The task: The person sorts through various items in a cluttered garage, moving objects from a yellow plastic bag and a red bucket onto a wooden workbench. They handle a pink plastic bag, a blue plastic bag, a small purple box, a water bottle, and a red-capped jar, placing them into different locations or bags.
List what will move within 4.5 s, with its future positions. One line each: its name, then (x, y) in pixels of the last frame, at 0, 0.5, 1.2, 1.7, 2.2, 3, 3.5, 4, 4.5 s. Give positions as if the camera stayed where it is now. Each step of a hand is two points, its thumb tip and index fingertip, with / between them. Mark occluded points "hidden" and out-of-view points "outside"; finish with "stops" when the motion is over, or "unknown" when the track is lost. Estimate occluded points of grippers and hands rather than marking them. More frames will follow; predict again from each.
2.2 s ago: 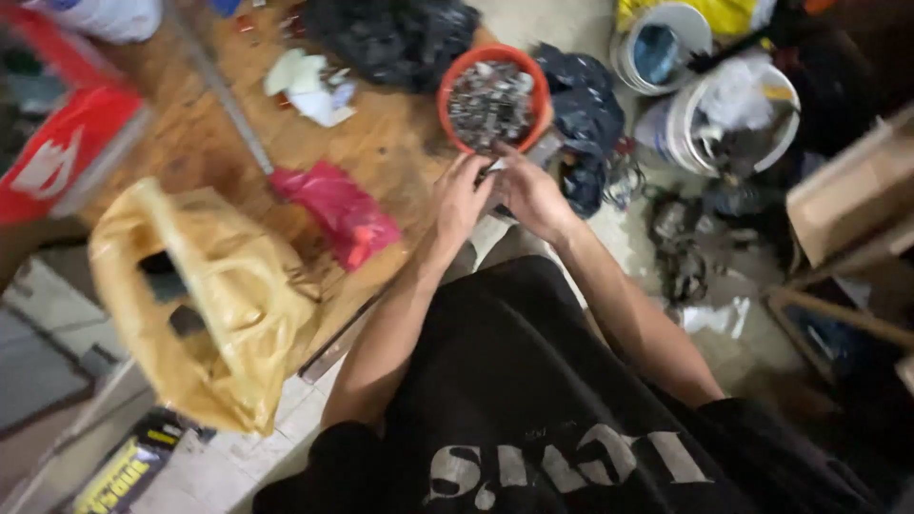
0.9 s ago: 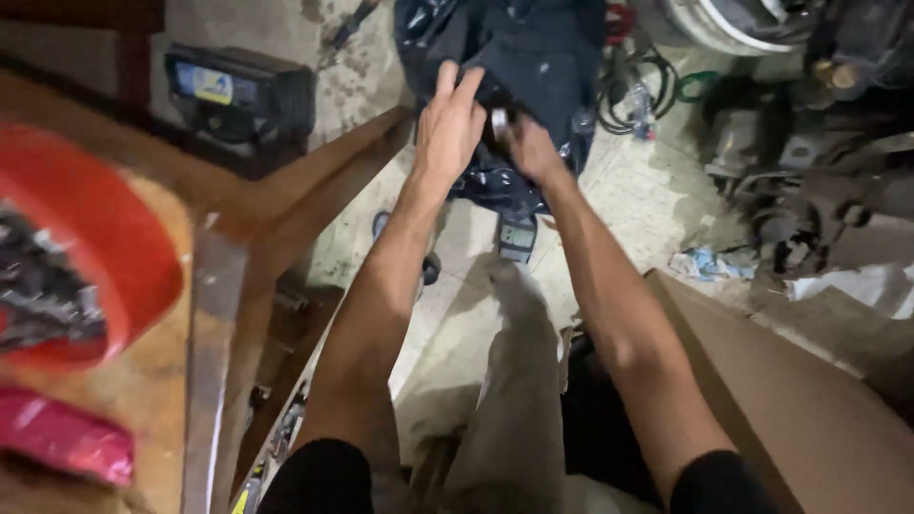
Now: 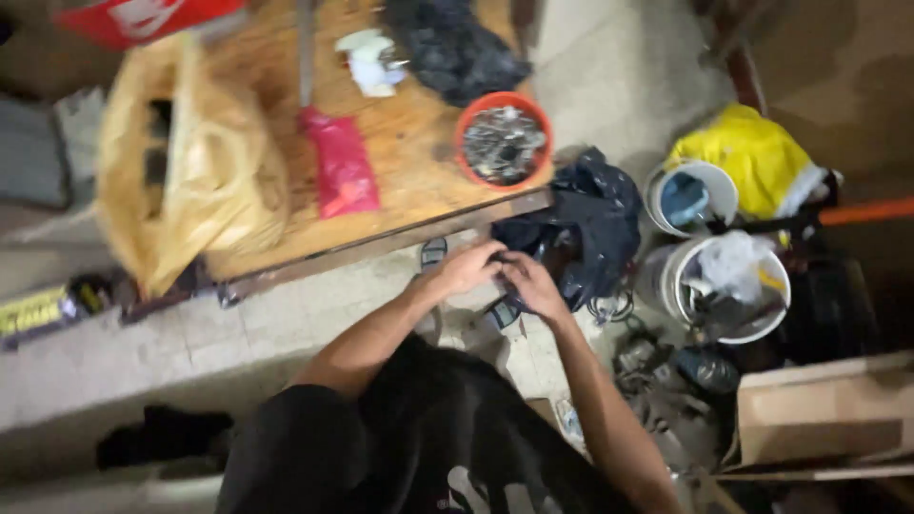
pink plastic bag: (341, 163) (341, 163) (343, 151) (370, 169) (382, 166) (360, 156) (418, 185) (377, 150) (449, 123)
left hand: (503, 261)/(508, 245) (347, 267)/(343, 254) (318, 145)/(327, 154) (365, 183)/(359, 170) (396, 200)/(385, 174) (297, 143)/(305, 141) (390, 185)/(381, 188) (373, 199)/(376, 204) (390, 205)/(385, 199)
right hand: (502, 266)/(500, 257) (377, 205)/(393, 207) (382, 187)/(366, 181) (376, 157)/(385, 145) (398, 162)/(401, 168) (424, 169)/(413, 172) (444, 154)/(461, 175) (410, 128)/(421, 144) (510, 106)/(517, 110)

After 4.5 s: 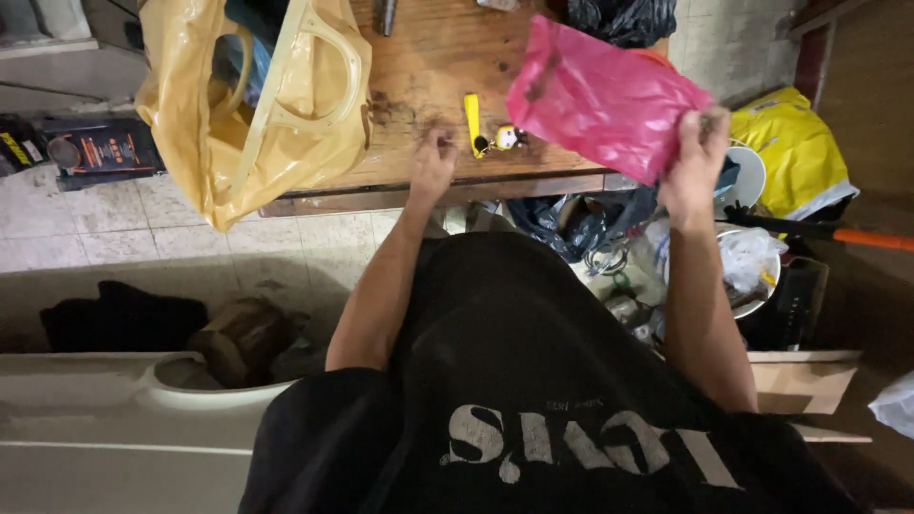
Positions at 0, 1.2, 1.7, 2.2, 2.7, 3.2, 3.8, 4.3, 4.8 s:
pink plastic bag: (603, 100) (581, 109) (536, 93) (524, 97) (490, 141) (490, 141) (490, 141) (504, 140) (539, 107)
yellow strap keychain with figure: (486, 131) (484, 130) (484, 135) (480, 90) (476, 84) outside outside stops
left hand: (454, 141)/(449, 133) (480, 153)/(474, 146) (488, 135)/(483, 127) (467, 80)/(469, 68) (469, 78)/(469, 64) (496, 28)/outside (391, 123)/(379, 105) (478, 150)/(473, 132) (484, 81)/(494, 73)
right hand: (685, 105)/(690, 111) (652, 126)/(669, 126) (543, 162)/(546, 137) (547, 100)/(539, 67) (503, 112)/(507, 84) outside outside (529, 83)/(525, 73) (603, 85)/(593, 66)

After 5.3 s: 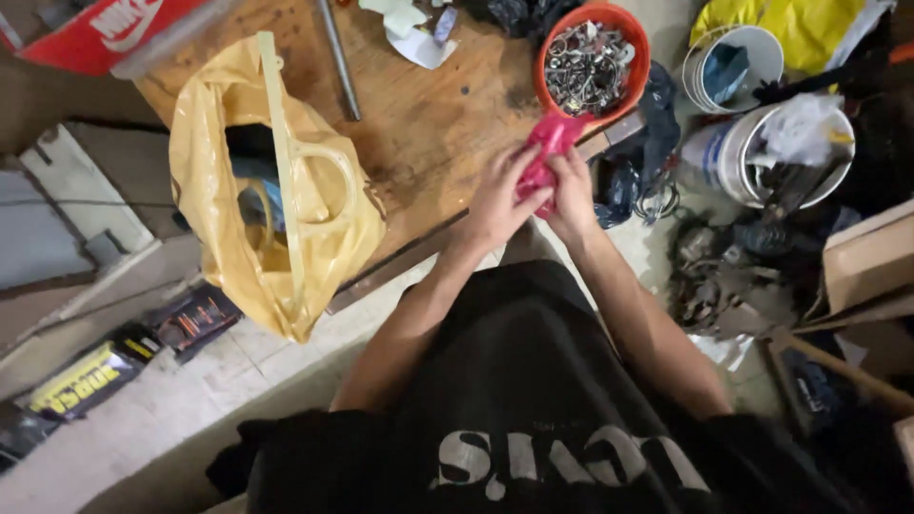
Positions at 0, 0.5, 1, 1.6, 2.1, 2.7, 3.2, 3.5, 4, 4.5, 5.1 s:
pink plastic bag: (548, 154) (599, 200) (665, 211) hidden hidden hidden hidden hidden hidden hidden hidden
yellow shopping bag with handles: (271, 186) (271, 186) (271, 186) (271, 186) (271, 186) (271, 186) (278, 193) (292, 182) (289, 194) (277, 196) (278, 189)
blue plastic bag: (261, 203) (261, 203) (261, 203) (261, 203) (261, 203) (261, 203) (261, 203) (282, 189) (204, 211) (202, 207) (397, 11)
black trash bag: (636, 157) (636, 157) (636, 157) (700, 80) (597, 153) stops
left hand: (554, 189)/(540, 142) (568, 217)/(571, 196) (615, 192)/(614, 180) (623, 152)/(636, 141) (654, 176)/(664, 158) (418, 230)/(398, 203) (294, 235)/(214, 212) (308, 193)/(258, 194) (152, 215)/(176, 215) (148, 191)/(163, 167) (416, 130)/(328, 49)
right hand: (546, 157)/(548, 140) (578, 223)/(587, 214) (659, 218)/(673, 209) (606, 169)/(603, 160) (599, 215)/(596, 206) (448, 223)/(432, 205) (332, 207)/(314, 211) (328, 208)/(320, 198) (291, 212)/(246, 148) (283, 231)/(242, 174) (443, 68)/(413, 83)

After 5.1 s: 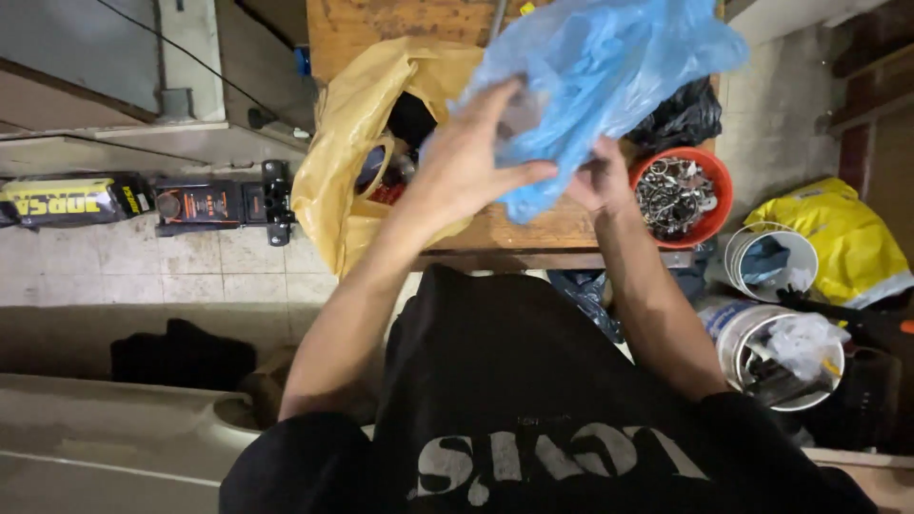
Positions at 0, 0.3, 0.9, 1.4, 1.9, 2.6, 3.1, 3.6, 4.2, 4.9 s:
blue plastic bag: (593, 86) (589, 127) (561, 163) (574, 165) (571, 172) (567, 176) (552, 191) (552, 191) (552, 191) (571, 169)
clear zip bag of small parts: hidden hidden hidden hidden (546, 172) (545, 179) (579, 148) (614, 135) (627, 179) (693, 189)
left hand: (553, 176)/(526, 82) (577, 135)/(569, 129) (575, 210)/(578, 202) (547, 205)/(552, 170) (524, 202)/(517, 160) (547, 156)/(536, 162) (567, 133)/(578, 127) (599, 142)/(601, 129) (626, 204)/(625, 164) (554, 256)/(551, 212)
right hand: (589, 141)/(558, 137) (603, 116)/(565, 123) (593, 177)/(615, 151) (589, 200)/(569, 191) (598, 186)/(623, 170) (563, 213)/(569, 213) (584, 185)/(574, 161) (619, 175)/(627, 174) (632, 199)/(622, 193) (597, 213)/(585, 205)

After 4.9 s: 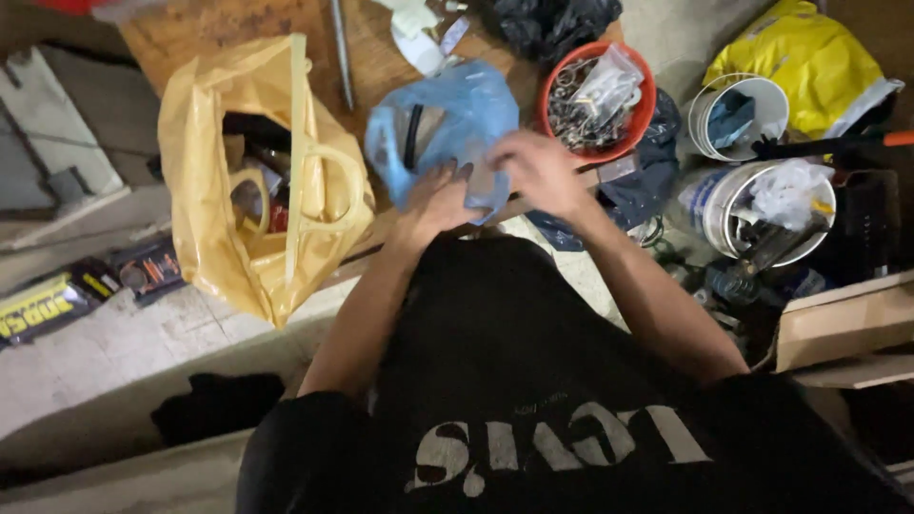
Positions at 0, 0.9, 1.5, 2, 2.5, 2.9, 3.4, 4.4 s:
blue plastic bag: (443, 136) (446, 164) stops
bunch of black and grey hose pieces: (413, 136) (438, 166) (436, 166) (446, 141) (465, 115) (532, 150) (482, 155) (509, 92)
left hand: (487, 214)/(471, 169) (422, 160)/(409, 153) (389, 145)/(370, 132) (412, 129)/(398, 104) (462, 79)/(464, 62) (440, 168)/(436, 147) (441, 174)/(434, 147) (492, 161)/(476, 151)
right hand: (501, 163)/(485, 160) (462, 141)/(455, 141) (473, 156)/(465, 141) (469, 150)/(461, 125) (466, 100)/(460, 72) (510, 125)/(526, 108) (466, 154)/(464, 124) (513, 59)/(507, 78)

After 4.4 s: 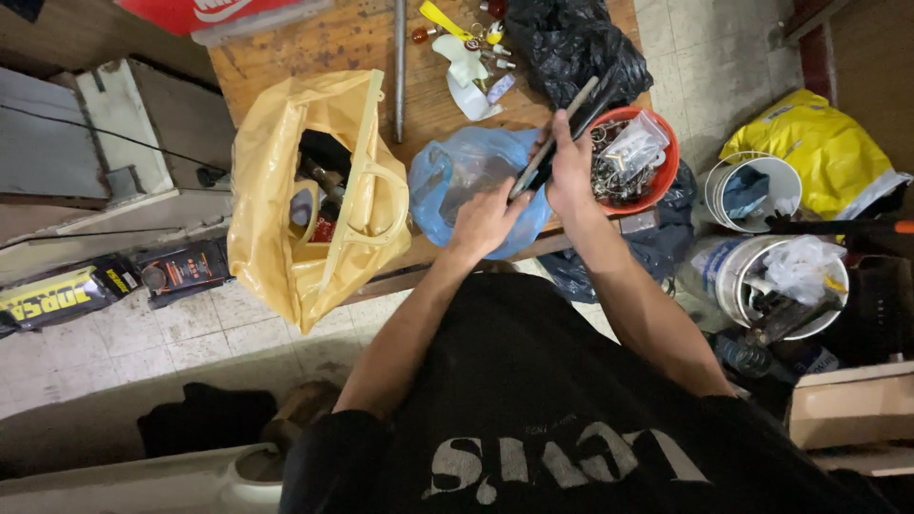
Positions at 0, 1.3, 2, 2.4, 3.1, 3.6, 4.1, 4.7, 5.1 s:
bunch of black and grey hose pieces: (557, 136) (534, 120) (507, 129) (349, 176) (333, 275) (322, 206) (312, 204) (312, 204) hidden
left hand: (529, 197)/(514, 187) (502, 189)/(490, 161) (490, 184)/(474, 167) (287, 298)/(291, 285) (258, 361)/(267, 355) (217, 308)/(228, 308) (184, 270)/(182, 256) (306, 360)/(314, 340) (421, 292)/(426, 278)
right hand: (559, 110)/(551, 126) (494, 142)/(509, 138) (469, 125)/(478, 134) (274, 275)/(277, 255) (275, 309)/(292, 297) (284, 233)/(304, 210) (224, 268)/(227, 251) (301, 343)/(317, 327) (441, 240)/(446, 228)

